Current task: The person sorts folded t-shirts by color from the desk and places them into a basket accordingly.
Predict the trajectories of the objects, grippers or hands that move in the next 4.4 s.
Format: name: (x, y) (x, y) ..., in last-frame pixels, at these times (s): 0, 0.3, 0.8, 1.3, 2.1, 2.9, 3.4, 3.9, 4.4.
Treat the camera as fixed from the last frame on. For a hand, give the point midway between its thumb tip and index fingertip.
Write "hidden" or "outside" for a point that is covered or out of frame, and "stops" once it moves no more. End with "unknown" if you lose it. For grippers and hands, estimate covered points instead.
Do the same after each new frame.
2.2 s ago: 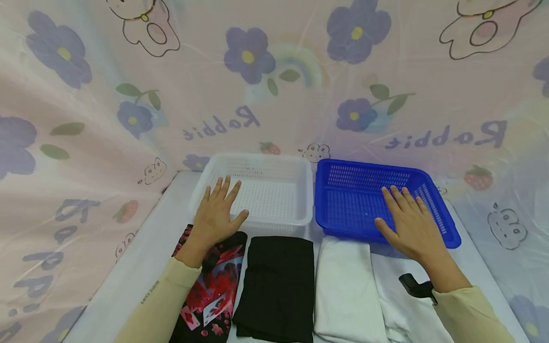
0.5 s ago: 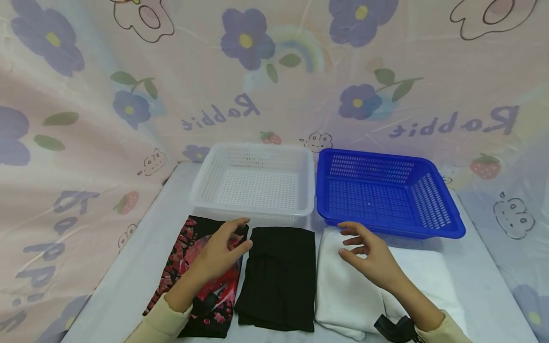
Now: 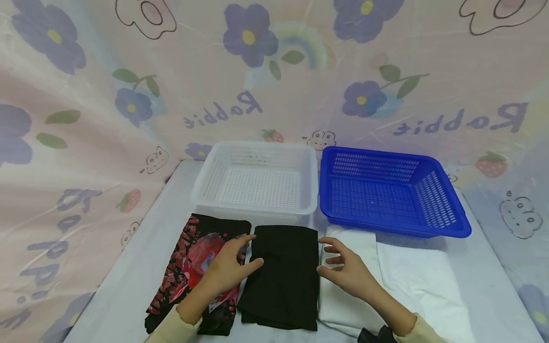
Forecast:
folded black t-shirt: (281, 274) (281, 274) (281, 274) (283, 273) (282, 274) (282, 276) (284, 272) (286, 263) (287, 234)
left hand: (260, 248) (262, 253) (266, 255) (267, 257) (273, 253) (276, 258) (277, 259) (276, 248) (273, 219)
right hand: (320, 256) (314, 256) (308, 260) (304, 263) (300, 263) (297, 266) (302, 261) (309, 249) (312, 218)

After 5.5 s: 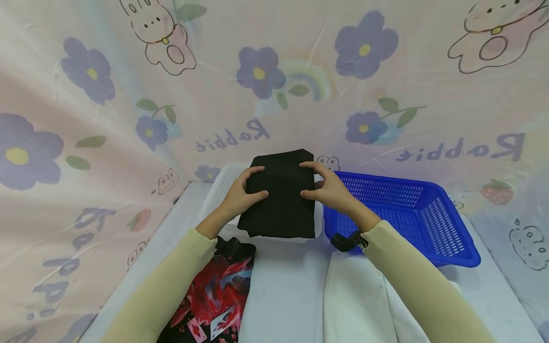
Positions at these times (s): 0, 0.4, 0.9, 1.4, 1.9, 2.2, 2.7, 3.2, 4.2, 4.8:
folded black t-shirt: (280, 194) (279, 189) (278, 196) (276, 203) stops
left hand: (269, 180) (269, 174) (272, 182) (265, 195) (260, 201) (259, 200) (262, 208) (260, 203) (286, 230) (310, 261)
right hand: (303, 180) (299, 175) (298, 184) (295, 194) (293, 196) (291, 200) (288, 207) (286, 206) (315, 223) (344, 255)

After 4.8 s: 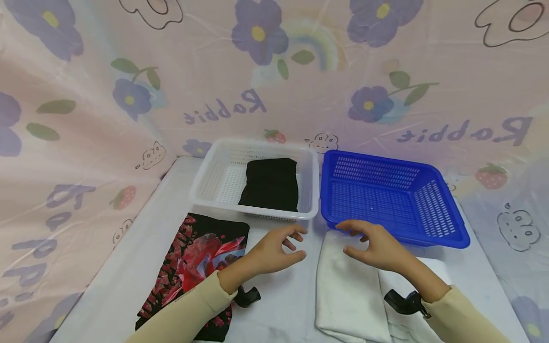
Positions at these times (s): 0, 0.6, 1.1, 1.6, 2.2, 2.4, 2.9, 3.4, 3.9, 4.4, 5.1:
folded off-white t-shirt: (350, 285) (350, 285) (350, 285) (353, 285) (351, 286) (350, 284) (343, 276) (342, 275) (343, 269) (357, 244) (375, 203)
left hand: (309, 246) (324, 253) (334, 258) (342, 266) (342, 270) (342, 270) (341, 268) (337, 261) (326, 253) (321, 242) (317, 205)
right hand: (344, 240) (351, 253) (364, 257) (361, 258) (356, 260) (362, 256) (363, 252) (355, 252) (362, 248) (388, 220) (419, 168)

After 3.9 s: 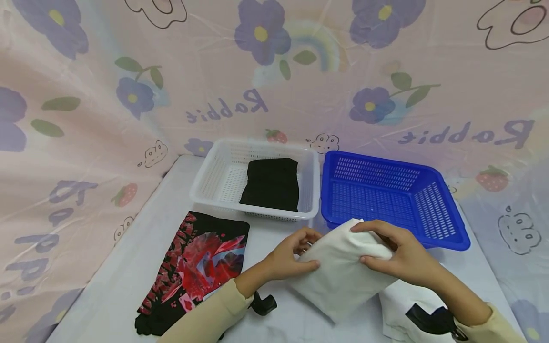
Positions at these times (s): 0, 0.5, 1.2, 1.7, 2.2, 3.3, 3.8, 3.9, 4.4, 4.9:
folded off-white t-shirt: (341, 269) (356, 243) (374, 202) (380, 184) (380, 187) (374, 203) stops
left hand: (325, 253) (320, 241) (317, 204) (340, 176) (352, 178) (349, 185) (354, 189) (357, 192) (387, 239) (398, 274)
right hand: (361, 248) (387, 220) (418, 169) (420, 154) (407, 169) unknown

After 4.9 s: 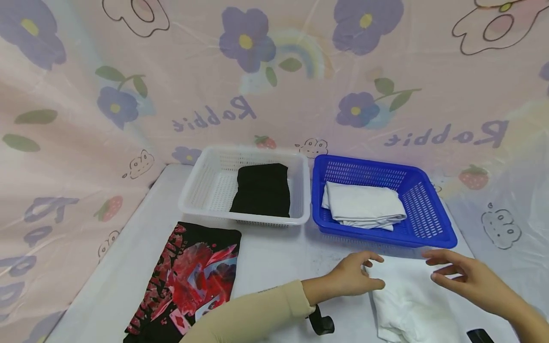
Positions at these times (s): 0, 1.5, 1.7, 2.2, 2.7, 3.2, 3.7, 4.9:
folded bright white t-shirt: (411, 299) (411, 299) (411, 299) (410, 298) (410, 298) (411, 296) (417, 289) (401, 256)
left hand: (390, 275) (387, 288) (387, 287) (390, 291) (389, 293) (387, 289) (389, 283) (378, 240)
right hand: (431, 268) (429, 283) (428, 282) (426, 282) (421, 284) (420, 282) (424, 272) (426, 238)

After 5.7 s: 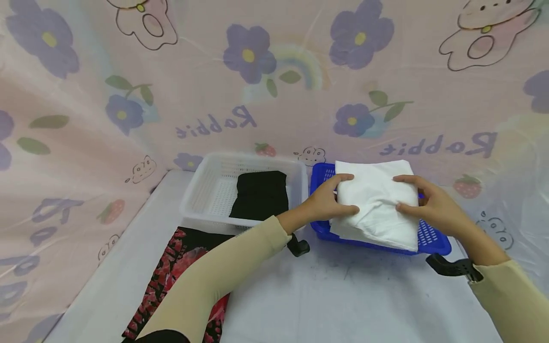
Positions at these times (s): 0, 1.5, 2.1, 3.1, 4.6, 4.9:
folded bright white t-shirt: (377, 204) (354, 208) stops
left hand: (360, 193) (337, 196) (320, 200) (245, 231) (170, 263) (169, 268)
right hand: (400, 192) (379, 202) (367, 203) (301, 228) (227, 281) (222, 283)

